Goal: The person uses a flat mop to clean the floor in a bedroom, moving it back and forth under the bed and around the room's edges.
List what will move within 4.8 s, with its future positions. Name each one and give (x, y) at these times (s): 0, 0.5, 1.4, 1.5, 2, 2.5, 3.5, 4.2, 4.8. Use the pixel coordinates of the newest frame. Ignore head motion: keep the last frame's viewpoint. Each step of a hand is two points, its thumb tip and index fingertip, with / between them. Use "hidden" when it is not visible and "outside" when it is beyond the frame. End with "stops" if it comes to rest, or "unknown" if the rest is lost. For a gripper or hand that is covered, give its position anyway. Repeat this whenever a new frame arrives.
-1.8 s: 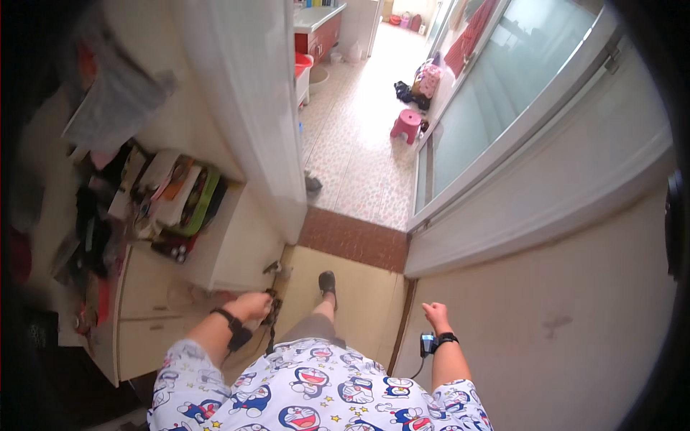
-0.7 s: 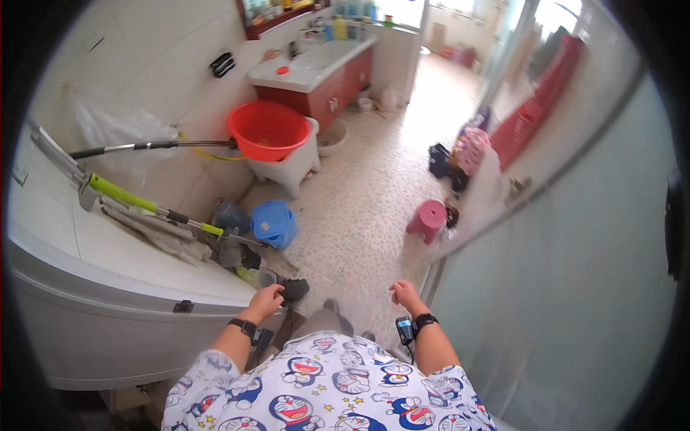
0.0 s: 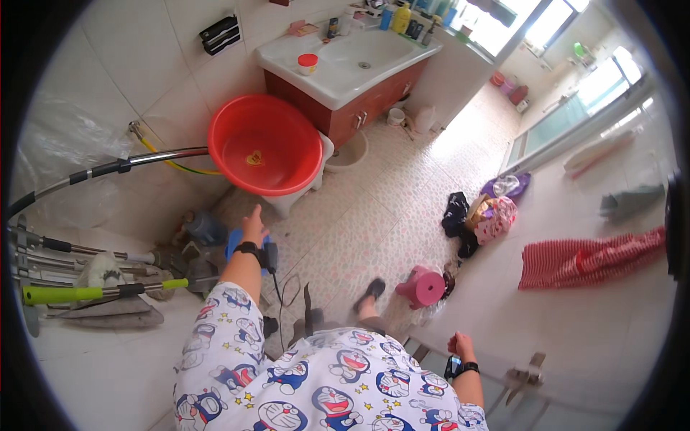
red plastic basin: (265, 144) (262, 142) (297, 125) (312, 128) (382, 162) (384, 164) (407, 147) (399, 135) (375, 133)
white plastic basin: (347, 152) (347, 152) (347, 152) (347, 152) (347, 152) (346, 152) (410, 140) (397, 142) (366, 135)
left hand: (257, 204)/(253, 213) (241, 185)/(237, 195) (217, 168)/(214, 177) (227, 177)/(222, 187) (352, 211)/(346, 219) (361, 212)/(359, 222) (389, 202)/(386, 204) (382, 180)/(381, 180) (353, 166)/(353, 168)
right hand: (457, 329)/(451, 337) (479, 246)/(478, 250) (443, 195)/(444, 200) (431, 188)/(430, 191) (366, 170)/(372, 170) (358, 157)/(357, 163) (440, 155)/(439, 159) (417, 163)/(416, 168) (425, 172)/(420, 176)

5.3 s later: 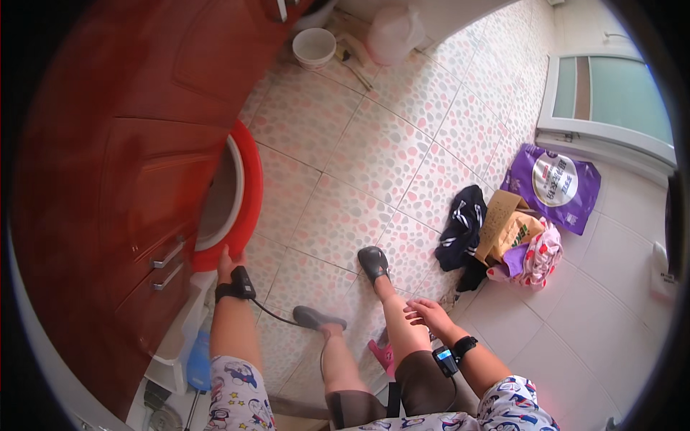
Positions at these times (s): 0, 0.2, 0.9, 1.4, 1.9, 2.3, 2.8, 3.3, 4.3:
red plastic basin: (235, 199) (241, 204) (245, 176) stops
left hand: (222, 243)/(228, 242) (223, 244)/(231, 241) (278, 329)/(274, 315) (200, 391)/(184, 367) (262, 376)/(241, 331) outside (448, 76)/(351, 7) (638, 181)/(622, 137) (522, 318)/(505, 317)
right hand: (413, 302)/(408, 304) (411, 303)/(406, 305) (413, 312)/(407, 313) (469, 296)/(464, 296) (497, 282)/(491, 281) (531, 235)/(525, 233) (559, 151)/(553, 152) (545, 125)/(541, 120) (525, 30)/(524, 38)

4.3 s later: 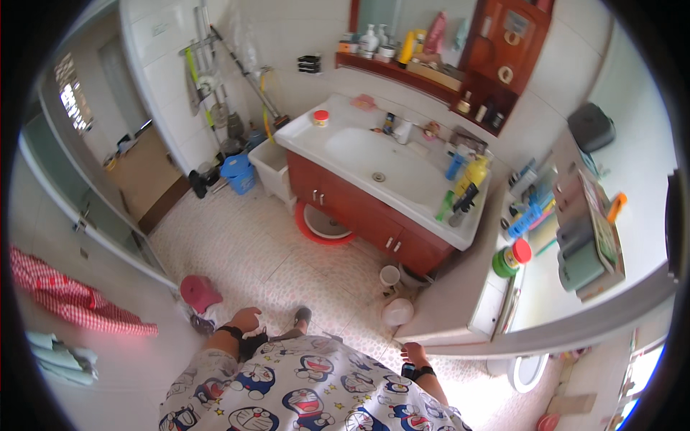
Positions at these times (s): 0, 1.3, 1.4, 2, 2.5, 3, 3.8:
left hand: (256, 320)/(258, 313) (447, 396)/(450, 394) (453, 398)/(454, 396) (511, 396)/(511, 393) (512, 394)/(512, 389) (530, 399)/(528, 395) outside
right hand: (405, 342)/(402, 346) outside outside outside outside (578, 394)/(575, 396) (559, 343)/(559, 342)

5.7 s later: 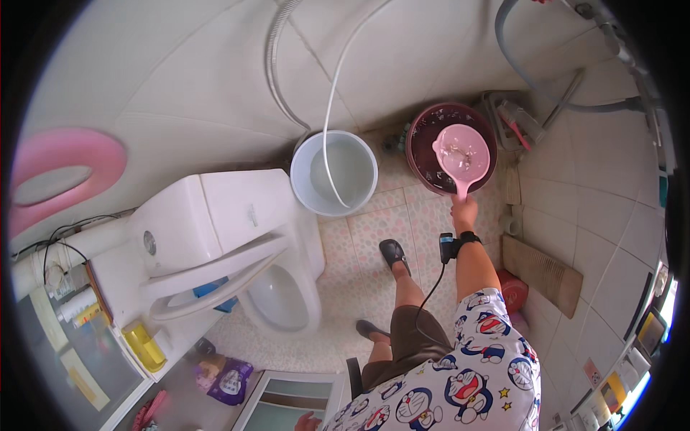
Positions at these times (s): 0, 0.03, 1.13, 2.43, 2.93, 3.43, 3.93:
pink water ladle: (461, 156) (465, 157) (275, 288) (192, 365) (159, 379) (134, 361) (111, 333)
left hand: (316, 421)/(318, 418) (316, 421)/(317, 418) (343, 392)/(341, 389) (256, 399)/(255, 396) (217, 402)/(218, 399) (204, 396)/(204, 394) (139, 373)/(138, 372)
right hand: (452, 192)/(455, 196) (455, 192)/(458, 197) (323, 305)/(335, 308) (208, 367)/(209, 363) (169, 376)/(170, 373) (142, 361)/(143, 357) (117, 334)/(118, 332)

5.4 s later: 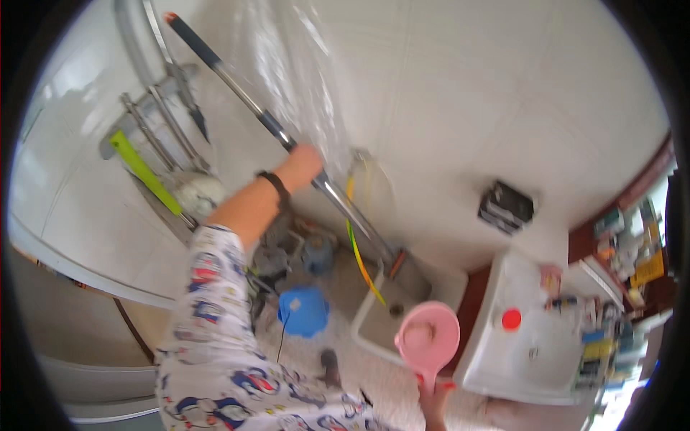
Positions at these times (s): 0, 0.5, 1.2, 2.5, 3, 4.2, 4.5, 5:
pink water ladle: (428, 339) (429, 336) (417, 340) (453, 326) (467, 331) (417, 331) (408, 341) (453, 347)
flat mop with gray and steel handle: (307, 167) (259, 340) outside (315, 428) (315, 429) (355, 367) (349, 371) (355, 367)
left hand: (306, 166)/(307, 165) (250, 366)/(237, 358) outside outside outside (326, 409)/(322, 412) outside outside
right hand: (422, 384)/(424, 385) (431, 376)/(433, 377) (419, 372)/(421, 374) (450, 370)/(450, 373) (464, 377)/(465, 380) (420, 362)/(422, 366) (416, 366)/(418, 369) (452, 391)/(450, 393)

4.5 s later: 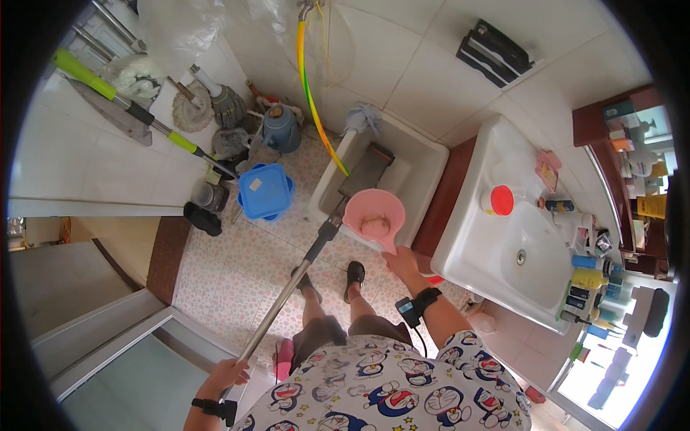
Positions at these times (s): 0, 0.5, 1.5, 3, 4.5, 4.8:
pink water ladle: (375, 218) (426, 220) (492, 245) (495, 256) stops
flat mop with gray and steel handle: (310, 256) (315, 250) (312, 250) (276, 321) (250, 355) (325, 171)
left hand: (243, 361)/(246, 369) (244, 367)/(238, 372) (222, 390)/(215, 393) (236, 390)/(228, 383) (202, 391)/(200, 393) outside
right hand: (385, 251)/(388, 255) (427, 283)/(424, 286) (484, 292)/(484, 291) (257, 315)/(254, 322) (275, 329)/(276, 314) (320, 228)/(334, 200)

